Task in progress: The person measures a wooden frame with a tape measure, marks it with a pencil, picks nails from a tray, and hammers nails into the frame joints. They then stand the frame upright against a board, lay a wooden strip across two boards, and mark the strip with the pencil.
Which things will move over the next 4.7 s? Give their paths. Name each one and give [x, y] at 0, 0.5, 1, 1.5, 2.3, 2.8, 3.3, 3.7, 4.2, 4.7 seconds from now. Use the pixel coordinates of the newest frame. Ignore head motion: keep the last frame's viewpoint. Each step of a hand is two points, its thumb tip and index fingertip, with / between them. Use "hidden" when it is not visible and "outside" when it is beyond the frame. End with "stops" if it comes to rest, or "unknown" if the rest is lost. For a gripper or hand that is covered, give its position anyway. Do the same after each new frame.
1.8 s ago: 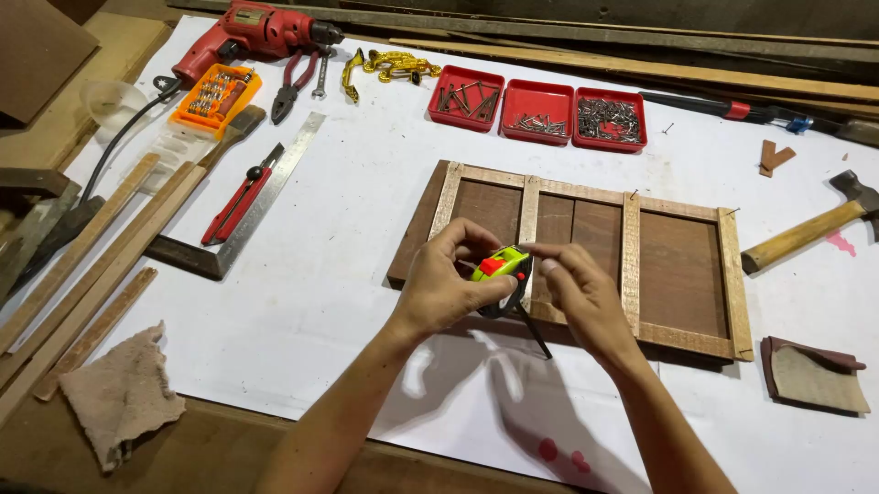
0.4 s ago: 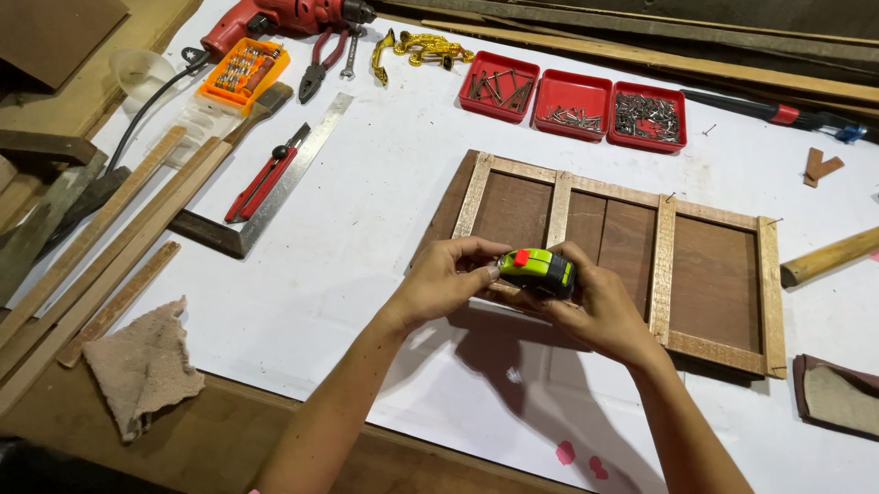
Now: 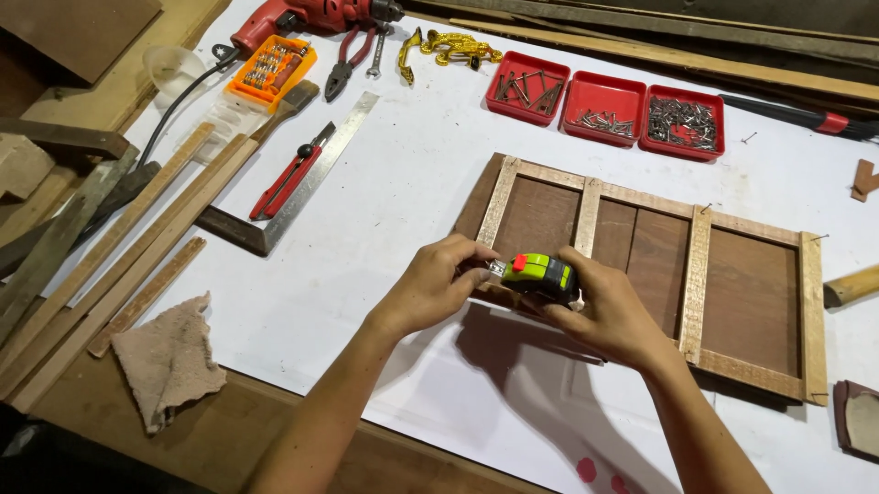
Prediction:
green and black tape measure: [540, 277] [532, 285] [525, 294] [519, 299] [576, 312] stops
red pencil: hidden hidden hidden hidden hidden hidden hidden hidden [649, 322] [656, 295]
left hand: [487, 276]/[495, 262] [459, 280]/[466, 268] [457, 287]/[466, 273] [478, 303]/[500, 274] [491, 314]/[501, 280] [512, 308]/[539, 274] [546, 330]/[586, 290] [548, 329]/[586, 299] [550, 331]/[581, 300] [538, 327]/[581, 301]
right hand: [544, 309]/[548, 268] [543, 318]/[540, 284] [519, 323]/[538, 295] [511, 329]/[523, 295] [580, 344]/[581, 310] [573, 345]/[580, 310] [582, 346]/[595, 315] [659, 304]/[627, 275] [654, 313]/[636, 289] [636, 309]/[614, 294]

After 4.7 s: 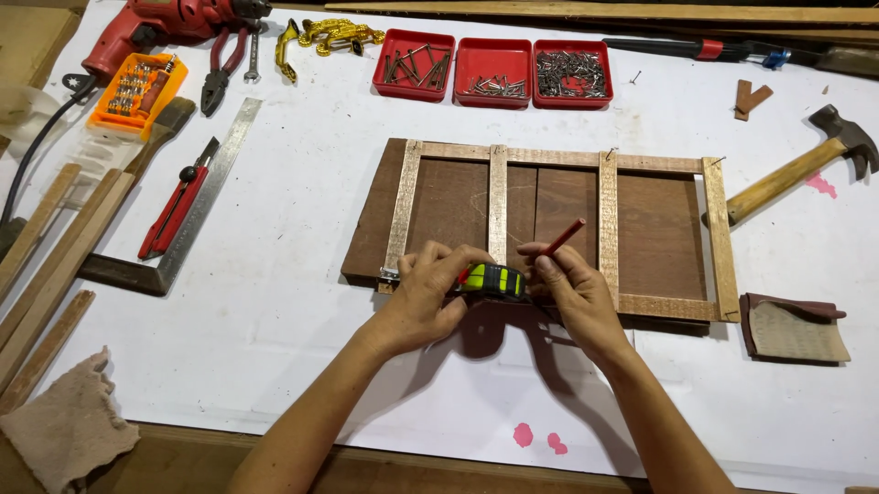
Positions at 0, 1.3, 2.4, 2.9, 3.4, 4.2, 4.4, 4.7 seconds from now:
red pencil: [558, 244] [546, 257] [534, 268] stops
right hand: [541, 262]/[522, 253] [525, 275]/[527, 266] [522, 289]/[515, 278] [520, 288]/[516, 278] [516, 291]/[510, 279] [515, 287]/[510, 273] stops

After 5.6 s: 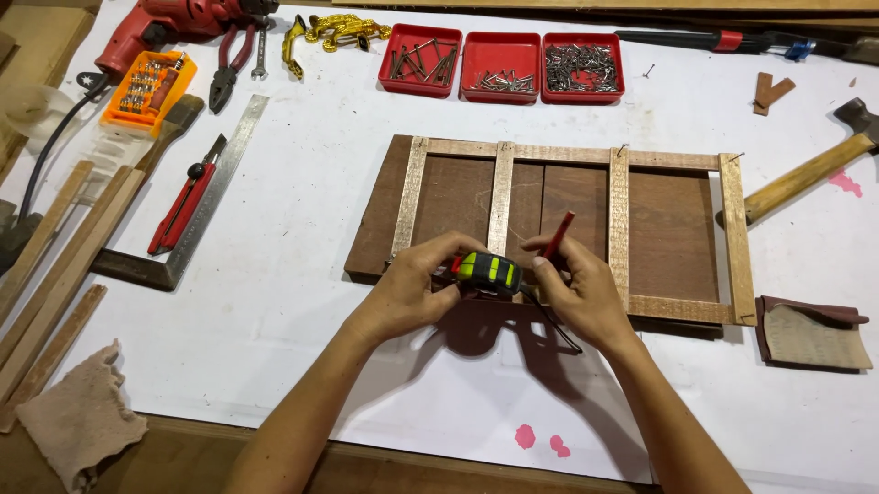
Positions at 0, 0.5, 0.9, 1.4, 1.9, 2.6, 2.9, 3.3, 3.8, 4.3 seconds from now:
green and black tape measure: [488, 273] [484, 276] [484, 275] [487, 271] [584, 267] [748, 177] [750, 113] [724, 106] [711, 115] [726, 96]
red pencil: [556, 240] [531, 247] stops
left hand: [465, 288]/[482, 261] [452, 290]/[480, 258] [456, 291]/[473, 248] [451, 296]/[474, 236] [568, 296]/[580, 235] [723, 219]/[742, 143] [736, 151]/[746, 80] [713, 136]/[720, 80] [693, 146]/[702, 86] [611, 177]/[612, 161]
right hand: [537, 262]/[527, 248] [526, 278]/[513, 246] [506, 299]/[500, 262] [510, 296]/[504, 257] [587, 292]/[605, 242] [758, 204]/[787, 160] [757, 135]/[788, 97] [731, 123]/[756, 99] [720, 128]/[750, 101] [625, 179]/[631, 141]

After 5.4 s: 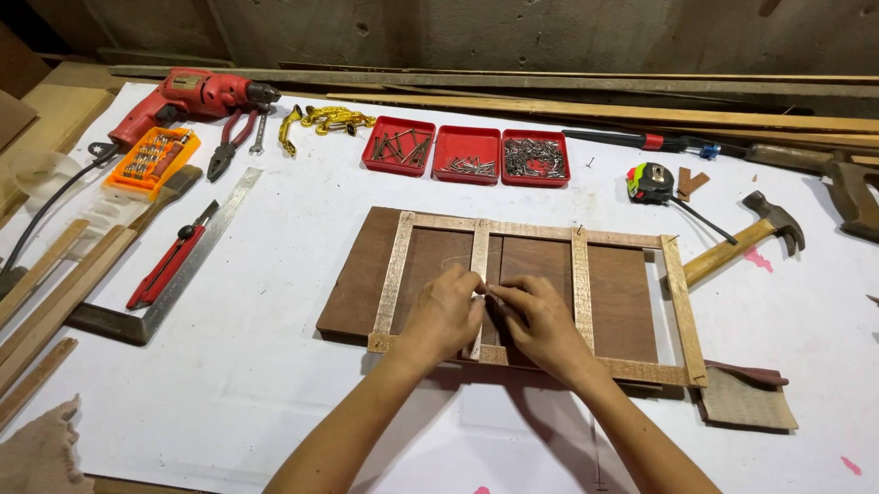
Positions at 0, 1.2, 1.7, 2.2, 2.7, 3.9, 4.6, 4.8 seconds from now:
red pencil: [483, 292] [544, 270] [627, 191] [624, 178] stops
left hand: [480, 308]/[476, 295] [528, 277]/[529, 274] [621, 197]/[614, 192] [612, 186]/[611, 187] [600, 186]/[601, 177] [514, 172]/[524, 165] [516, 169]/[529, 166] [522, 170]/[533, 163]
right hand: [500, 314]/[491, 288] [551, 276]/[552, 269] [633, 210]/[636, 187] [622, 202]/[617, 178] [613, 196]/[611, 172] [554, 182]/[533, 178] [568, 175]/[549, 168] [568, 176]/[546, 169]

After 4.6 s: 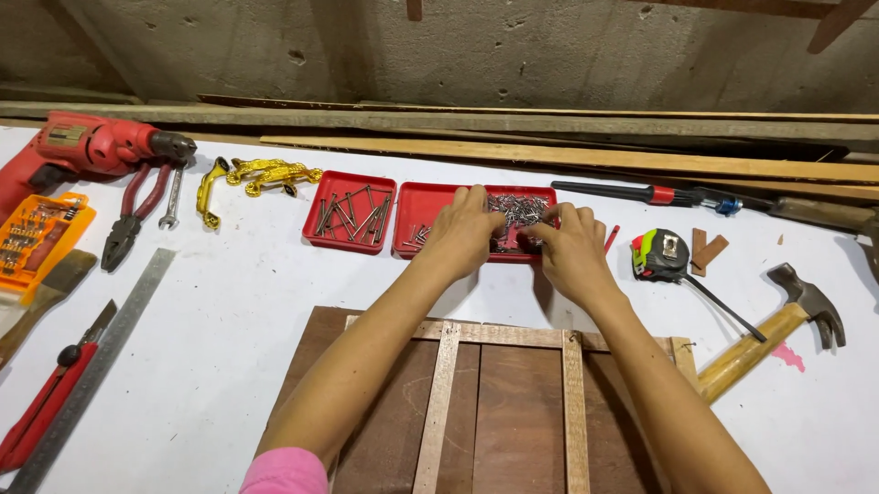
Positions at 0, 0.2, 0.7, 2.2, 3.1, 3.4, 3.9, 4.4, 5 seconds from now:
claw hammer with wooden handle: [755, 346] [755, 346] [755, 346] [755, 346] [755, 346] [755, 346] [755, 346] [755, 346] [773, 339]
small metal nail: hidden hidden hidden hidden [547, 266] [573, 327] [626, 452] [761, 442] [783, 373]
left hand: [481, 237]/[497, 231] [488, 238]/[502, 227] [484, 232]/[497, 233] [511, 243]/[499, 216] [533, 270]/[535, 252] [561, 315]/[560, 301] [621, 445]/[620, 434] [751, 442]/[746, 425] [749, 364]/[756, 341]
right hand: [546, 244]/[522, 233] [546, 245]/[519, 233] [546, 242]/[524, 236] [519, 248]/[523, 229] [551, 277]/[554, 265] [582, 347]/[587, 333] [636, 479]/[641, 463] [763, 456]/[763, 432] [790, 383]/[785, 373]

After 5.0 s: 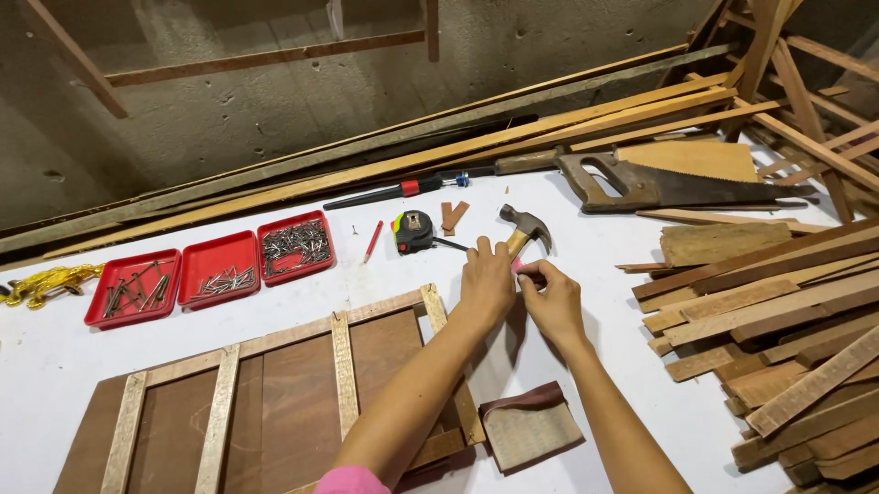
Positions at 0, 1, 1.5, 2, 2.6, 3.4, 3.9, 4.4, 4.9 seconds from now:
ladder-shaped wooden frame: [286, 419] [286, 419] [286, 419] [286, 419] [276, 418] [272, 420] [264, 429] [258, 433] [258, 433]
claw hammer with wooden handle: [508, 251] [489, 267] [242, 395] outside outside outside outside outside outside
small metal nail: [519, 272] [507, 274] [275, 383] outside hidden hidden hidden hidden hidden
left hand: [507, 278]/[501, 258] [495, 261]/[487, 258] [267, 389]/[245, 373] outside outside outside outside outside outside
right hand: [524, 277]/[522, 272] [514, 279]/[512, 273] [283, 394]/[274, 373] outside outside outside/[226, 486] outside outside outside

